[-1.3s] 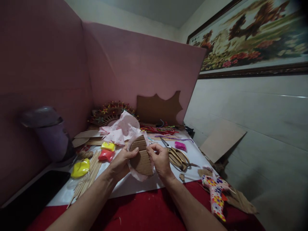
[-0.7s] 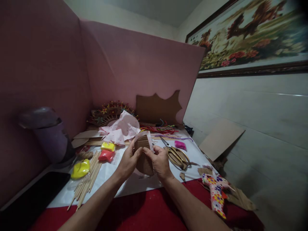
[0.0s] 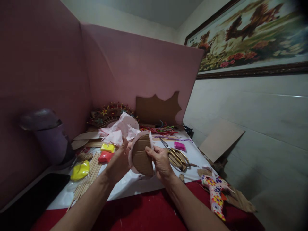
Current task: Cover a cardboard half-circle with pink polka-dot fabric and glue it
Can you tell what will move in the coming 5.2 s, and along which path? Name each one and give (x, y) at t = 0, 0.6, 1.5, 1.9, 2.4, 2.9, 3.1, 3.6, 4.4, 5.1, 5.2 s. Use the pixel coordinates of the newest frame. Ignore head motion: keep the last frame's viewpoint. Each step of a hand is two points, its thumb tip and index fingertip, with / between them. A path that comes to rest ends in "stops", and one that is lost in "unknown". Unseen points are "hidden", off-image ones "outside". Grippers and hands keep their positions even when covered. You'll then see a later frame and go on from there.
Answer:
cardboard half-circle with pink polka-dot fabric: (142, 154) (140, 154) (141, 155) (141, 156) (142, 159) (141, 157) (134, 150) (131, 148) (129, 145) (128, 144) (131, 146)
left hand: (130, 137)/(145, 137) (140, 147)/(141, 141) (141, 149)/(142, 142) (144, 151)/(144, 145) (145, 153)/(145, 146) (142, 150)/(142, 143) (133, 145)/(135, 139) (131, 142)/(131, 137) (129, 140)/(129, 136) (130, 140)/(127, 134) (132, 142)/(131, 136)
right hand: (147, 148)/(145, 151) (146, 146)/(146, 150) (148, 147)/(149, 151) (148, 148)/(148, 153) (150, 144)/(149, 148) (155, 141)/(149, 147) (156, 140)/(144, 155) (147, 146)/(145, 157) (136, 160)/(140, 165) (144, 148)/(139, 161) (148, 144)/(141, 157)

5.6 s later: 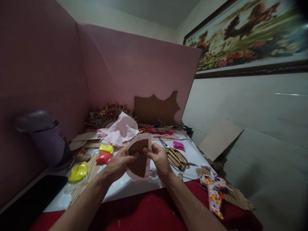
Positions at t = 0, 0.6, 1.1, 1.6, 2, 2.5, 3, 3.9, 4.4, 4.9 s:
cardboard half-circle with pink polka-dot fabric: (139, 157) (138, 156) (140, 154) (139, 153) (139, 152) (139, 153) (136, 151) (127, 145) stops
gold-handled scissors: (174, 155) (174, 155) (174, 155) (174, 155) (174, 155) (174, 155) (173, 153) (164, 134) (167, 133) (167, 133)
ragged cardboard scrap mat: (236, 198) (236, 198) (236, 198) (236, 198) (236, 198) (233, 191) (228, 193) (228, 191) (227, 189) (216, 179)
left hand: (140, 155)/(141, 148) (142, 153)/(143, 145) (142, 151)/(141, 144) (142, 151)/(140, 143) (142, 151)/(141, 143) (143, 151)/(141, 142) (139, 148)/(138, 140) (130, 141)/(126, 133) (131, 143)/(129, 133) (128, 143)/(128, 134)
right hand: (144, 149)/(143, 147) (147, 144)/(145, 142) (207, 156)/(203, 159) (232, 182)/(227, 181) (241, 175)/(238, 181) (242, 192)/(236, 191) (181, 155)/(181, 153) (173, 136)/(171, 133) (228, 176)/(229, 183) (222, 186)/(216, 175)

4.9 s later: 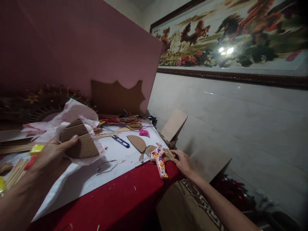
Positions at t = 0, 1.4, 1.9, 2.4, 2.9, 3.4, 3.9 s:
cardboard half-circle with pink polka-dot fabric: (81, 140) (126, 146) (141, 151) (141, 155) (139, 151) (112, 152) (97, 164)
floral hot glue gun: (159, 158) (155, 153) (158, 149) (168, 142) (177, 139) (175, 141) (167, 142)
ragged cardboard scrap mat: (168, 155) (145, 154) stops
left hand: (80, 138)/(80, 128) (124, 140)/(125, 133) (142, 145)/(141, 141) (142, 148)/(141, 142) (140, 146)/(140, 142) (114, 146)/(114, 141) (97, 154)/(93, 155)
right hand: (172, 159)/(168, 152) (159, 163)/(155, 148) (158, 160)/(158, 147) (166, 152)/(164, 146) (172, 147)/(168, 143) (168, 149)/(164, 145) (168, 139)/(157, 142)

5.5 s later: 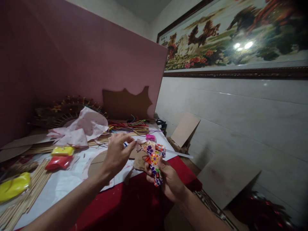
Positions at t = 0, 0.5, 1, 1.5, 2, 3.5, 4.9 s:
floral hot glue gun: (154, 156) (173, 155) (177, 154) (160, 144) (168, 145) (126, 139) (122, 151)
small pink fabric scrap: (137, 143) (126, 118) (132, 132) stops
left hand: (135, 139)/(134, 145) (125, 111)/(125, 111) (129, 123)/(133, 119) (136, 157)/(141, 154) (134, 167)/(137, 161) (106, 159)/(109, 160) (103, 158)/(106, 158)
right hand: (160, 156)/(150, 160) (175, 158)/(166, 158) (177, 159)/(169, 157) (156, 152)/(152, 150) (164, 150)/(160, 148) (120, 148)/(118, 148) (116, 162)/(113, 163)

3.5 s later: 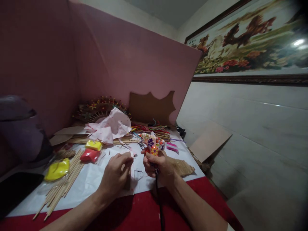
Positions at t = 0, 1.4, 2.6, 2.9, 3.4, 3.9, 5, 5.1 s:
floral hot glue gun: (153, 145) (147, 157) stops
left hand: (130, 161)/(133, 162) (129, 160)/(131, 161) (137, 159)/(137, 165) (132, 157)/(134, 161) (134, 157)/(134, 166) (133, 163)/(130, 168) (134, 160)/(133, 166) (134, 160)/(133, 167)
right hand: (147, 153)/(143, 153) (141, 168)/(138, 168) (145, 168)/(145, 180) (148, 167)/(140, 170) (147, 169)/(145, 175) (146, 169)/(141, 169) (145, 167)/(141, 170) (145, 166)/(141, 169)

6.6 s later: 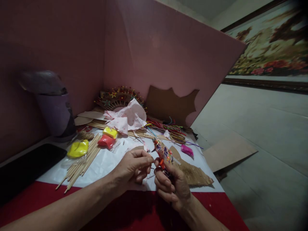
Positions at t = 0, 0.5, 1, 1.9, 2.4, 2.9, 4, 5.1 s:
left hand: (154, 158)/(151, 163) (148, 162)/(150, 158) (151, 153)/(148, 164) (149, 155)/(147, 168) (150, 155)/(148, 168) (151, 160)/(149, 168) (149, 158)/(147, 169) (154, 156)/(150, 166)
right hand: (164, 161)/(158, 166) (161, 161)/(160, 171) (155, 165)/(158, 179) (155, 167)/(156, 177) stops

